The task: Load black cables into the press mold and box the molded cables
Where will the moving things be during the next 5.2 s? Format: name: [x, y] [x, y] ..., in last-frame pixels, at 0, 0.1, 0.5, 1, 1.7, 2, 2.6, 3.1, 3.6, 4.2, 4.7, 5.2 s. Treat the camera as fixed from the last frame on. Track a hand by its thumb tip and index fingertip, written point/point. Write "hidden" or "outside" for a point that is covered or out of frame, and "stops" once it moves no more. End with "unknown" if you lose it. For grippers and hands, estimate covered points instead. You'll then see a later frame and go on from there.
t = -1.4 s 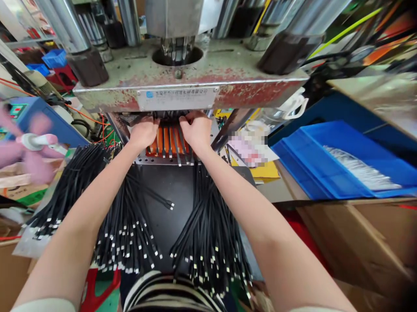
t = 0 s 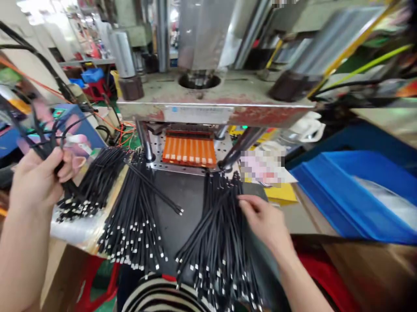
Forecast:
bunch of molded black cables: [49, 154] [50, 150] [89, 176] hidden hidden hidden hidden hidden hidden hidden hidden hidden
pair of black cables: [160, 192] [160, 192] [145, 184] [162, 152] [169, 142] [158, 143] [166, 147] [171, 140] stops
pair of black cables: hidden hidden hidden hidden hidden hidden hidden hidden [191, 181] [186, 131] [183, 147] [181, 149]
left hand: [66, 141]/[59, 150] [74, 145]/[64, 150] [105, 172]/[95, 167] [172, 155]/[175, 159] [163, 167]/[172, 158] [172, 158]/[175, 146] [172, 136]/[172, 134] [156, 166]/[157, 169] [202, 151]/[201, 155] [187, 135]/[188, 127] [182, 154]/[186, 143] [177, 134]/[178, 130]
right hand: [241, 204]/[236, 202] [197, 197]/[192, 197] [152, 191]/[153, 191] [164, 176]/[165, 180] [170, 140]/[169, 144] [175, 136]/[173, 136] [190, 151]/[192, 152] [217, 183]/[218, 190] [194, 165]/[194, 171] [181, 140]/[184, 146] [189, 140]/[186, 140] [188, 149]/[187, 150]

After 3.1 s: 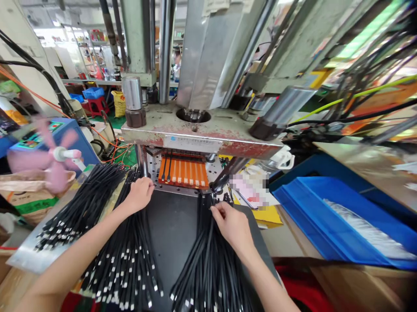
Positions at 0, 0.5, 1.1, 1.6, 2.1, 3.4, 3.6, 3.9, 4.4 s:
pair of black cables: hidden [190, 207] [183, 156] [179, 169] [177, 171] [182, 167] stops
pair of black cables: hidden hidden hidden hidden hidden [158, 214] [182, 206] [201, 221] hidden
left hand: [153, 186]/[153, 189] [200, 179]/[198, 183] [185, 163]/[186, 155] [179, 176]/[182, 166] [174, 157]/[175, 152] [160, 195]/[155, 195] [174, 190]/[168, 190] [191, 191]/[188, 190] [213, 180]/[207, 184]
right hand: [211, 206]/[212, 213] [192, 192]/[192, 197] [178, 163]/[180, 168] [184, 162]/[182, 162] [184, 172]/[183, 172] [194, 162]/[193, 160] [210, 202]/[219, 209] [210, 211]/[212, 218] [204, 190]/[196, 196]

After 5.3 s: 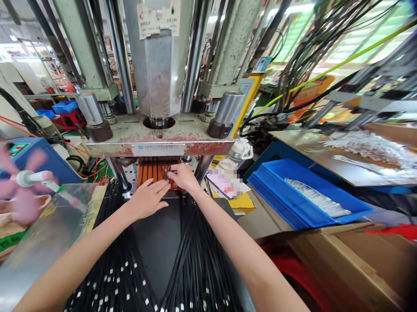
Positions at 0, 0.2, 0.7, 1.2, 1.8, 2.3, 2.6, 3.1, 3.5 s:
pair of black cables: hidden hidden hidden hidden [175, 208] [180, 204] [184, 208] [187, 173] [182, 170]
left hand: [167, 201]/[171, 186] [169, 181]/[171, 172] [167, 159]/[167, 157] [108, 193]/[106, 196] [177, 184]/[182, 186] [196, 181]/[190, 178] [198, 182]/[198, 181] [198, 136]/[198, 144] [180, 186]/[183, 180]
right hand: [168, 172]/[165, 173] [171, 169]/[166, 166] [169, 177]/[164, 171] [197, 211]/[198, 217] [182, 200]/[177, 198] [182, 192]/[177, 199] [184, 196]/[179, 206] [172, 199]/[170, 201] [178, 168]/[177, 171]

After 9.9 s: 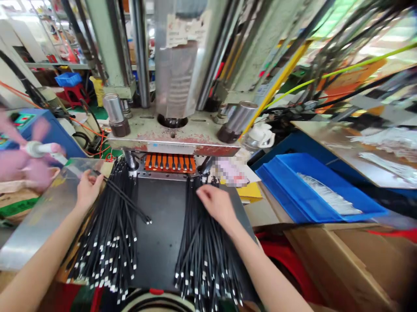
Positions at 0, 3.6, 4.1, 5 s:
bunch of molded black cables: hidden [183, 163] [212, 188] [84, 204]
right hand: [190, 196]/[188, 200] [175, 147]/[172, 147] [206, 179]/[205, 176] [139, 215]/[140, 216]

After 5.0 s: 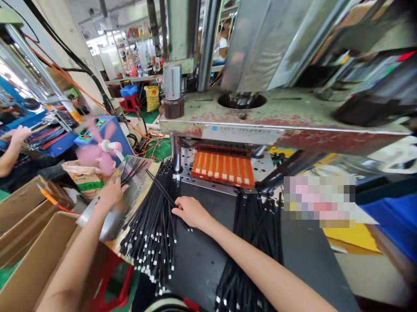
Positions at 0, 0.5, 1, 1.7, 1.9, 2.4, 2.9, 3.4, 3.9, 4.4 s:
pair of black cables: [167, 198] [202, 139] [203, 157] stops
pair of black cables: hidden hidden hidden hidden hidden hidden [228, 207] [238, 146] [214, 158] [212, 165]
left hand: [126, 183]/[119, 179] [181, 170]/[184, 169] [196, 183]/[205, 171] unknown
right hand: [174, 208]/[175, 210] [197, 156]/[200, 161] [205, 155]/[203, 157] [209, 160]/[212, 161] [251, 186]/[256, 193] [247, 199]/[247, 203] [236, 175]/[234, 182] [213, 165]/[213, 170] [218, 156]/[213, 156] [218, 158]/[217, 158]

